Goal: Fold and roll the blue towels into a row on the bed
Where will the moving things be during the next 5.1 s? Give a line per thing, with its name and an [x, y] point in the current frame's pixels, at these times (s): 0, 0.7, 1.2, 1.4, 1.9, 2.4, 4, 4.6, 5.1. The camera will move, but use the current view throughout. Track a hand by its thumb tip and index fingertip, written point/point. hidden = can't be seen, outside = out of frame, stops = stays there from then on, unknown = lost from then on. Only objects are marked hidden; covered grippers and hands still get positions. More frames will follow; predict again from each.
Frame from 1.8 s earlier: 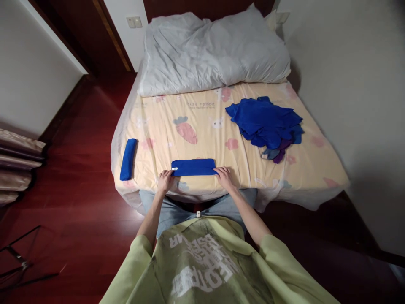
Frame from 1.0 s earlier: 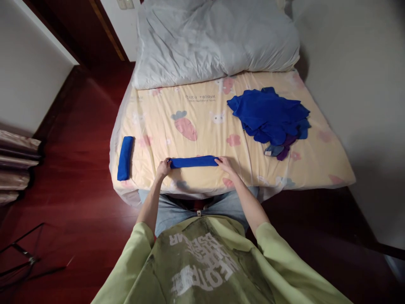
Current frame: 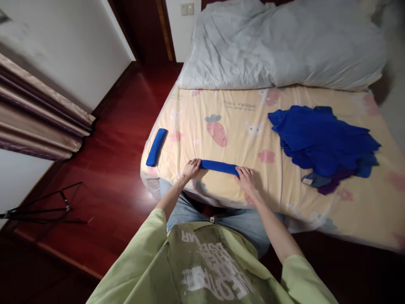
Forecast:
rolled blue towel: [219, 167] [203, 165] [168, 152] [163, 151] [162, 150] stops
blue towel: [321, 135] [321, 135] [321, 135] [321, 135] [321, 135] [321, 135] hidden [245, 189] [205, 200]
left hand: [198, 168]/[202, 160] [184, 178]/[188, 174] [161, 171]/[165, 168] [158, 170]/[162, 168] [158, 169]/[160, 165] [164, 176]/[164, 167] [195, 205]/[198, 207] [231, 200]/[232, 189] [210, 211]/[213, 205]
right hand: [236, 176]/[234, 168] [227, 156]/[221, 152] [176, 133]/[170, 133] [168, 133]/[165, 134] [170, 135]/[166, 133] [174, 155]/[168, 147] unknown

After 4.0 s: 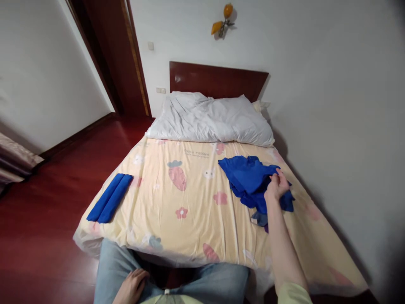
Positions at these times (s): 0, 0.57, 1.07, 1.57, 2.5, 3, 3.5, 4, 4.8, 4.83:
blue towel: hidden [193, 243] [153, 266] [161, 259] [99, 293] [87, 301] [131, 259] [167, 247] [182, 238] [183, 237]
left hand: [145, 277]/[150, 279] [167, 263]/[171, 247] [146, 285]/[153, 274] [113, 260]/[123, 250] unknown

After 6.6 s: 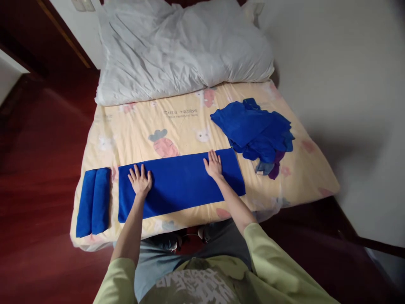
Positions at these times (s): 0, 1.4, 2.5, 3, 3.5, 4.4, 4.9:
left hand: [150, 172]/[142, 165] [144, 204]/[134, 197] [118, 223]/[119, 223] [117, 224]/[119, 224] [123, 229]/[120, 229] [188, 206]/[187, 216] [183, 213]/[185, 218]
right hand: [205, 159]/[209, 152] [231, 185]/[235, 176] [242, 188]/[244, 189] [243, 189]/[249, 188] [246, 188]/[248, 186] [178, 160]/[180, 157] [178, 154]/[179, 152]

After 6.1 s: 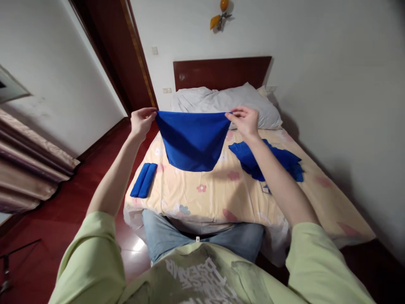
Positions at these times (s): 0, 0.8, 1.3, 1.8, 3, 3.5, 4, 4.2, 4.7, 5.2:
blue towel: [193, 140] [208, 154] [203, 147] [198, 174] [199, 186] [200, 189] stops
left hand: [157, 113]/[155, 110] [170, 132]/[168, 131] [179, 128]/[176, 125] [179, 190]/[178, 185] [177, 204]/[176, 205] [176, 205]/[176, 206] [187, 169]/[189, 168] [186, 169]/[188, 168] stops
right hand: [224, 113]/[230, 112] [245, 134]/[252, 131] [228, 130]/[234, 131] [217, 191]/[222, 192] [219, 209]/[221, 210] [226, 206]/[225, 207] [213, 172]/[210, 169] [216, 171]/[215, 168] stops

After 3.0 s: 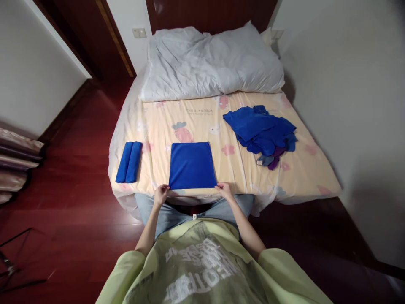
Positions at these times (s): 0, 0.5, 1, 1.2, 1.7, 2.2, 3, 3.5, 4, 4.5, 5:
left hand: [170, 187]/[169, 187] [169, 188]/[169, 188] [176, 147]/[179, 145] [175, 147]/[177, 145] [174, 146]/[175, 147] [175, 147]/[175, 147] [184, 156]/[182, 149] [176, 187]/[181, 181] [173, 186]/[176, 183] [170, 186]/[173, 184] [169, 178]/[169, 178]
right hand: [213, 186]/[215, 186] [220, 182]/[219, 183] [206, 148]/[202, 145] [209, 146]/[207, 143] [210, 145]/[209, 146] [209, 146]/[209, 145] [198, 154]/[198, 148] [212, 184]/[207, 180] [217, 182]/[210, 180] [218, 186]/[213, 183] [216, 176]/[215, 178]

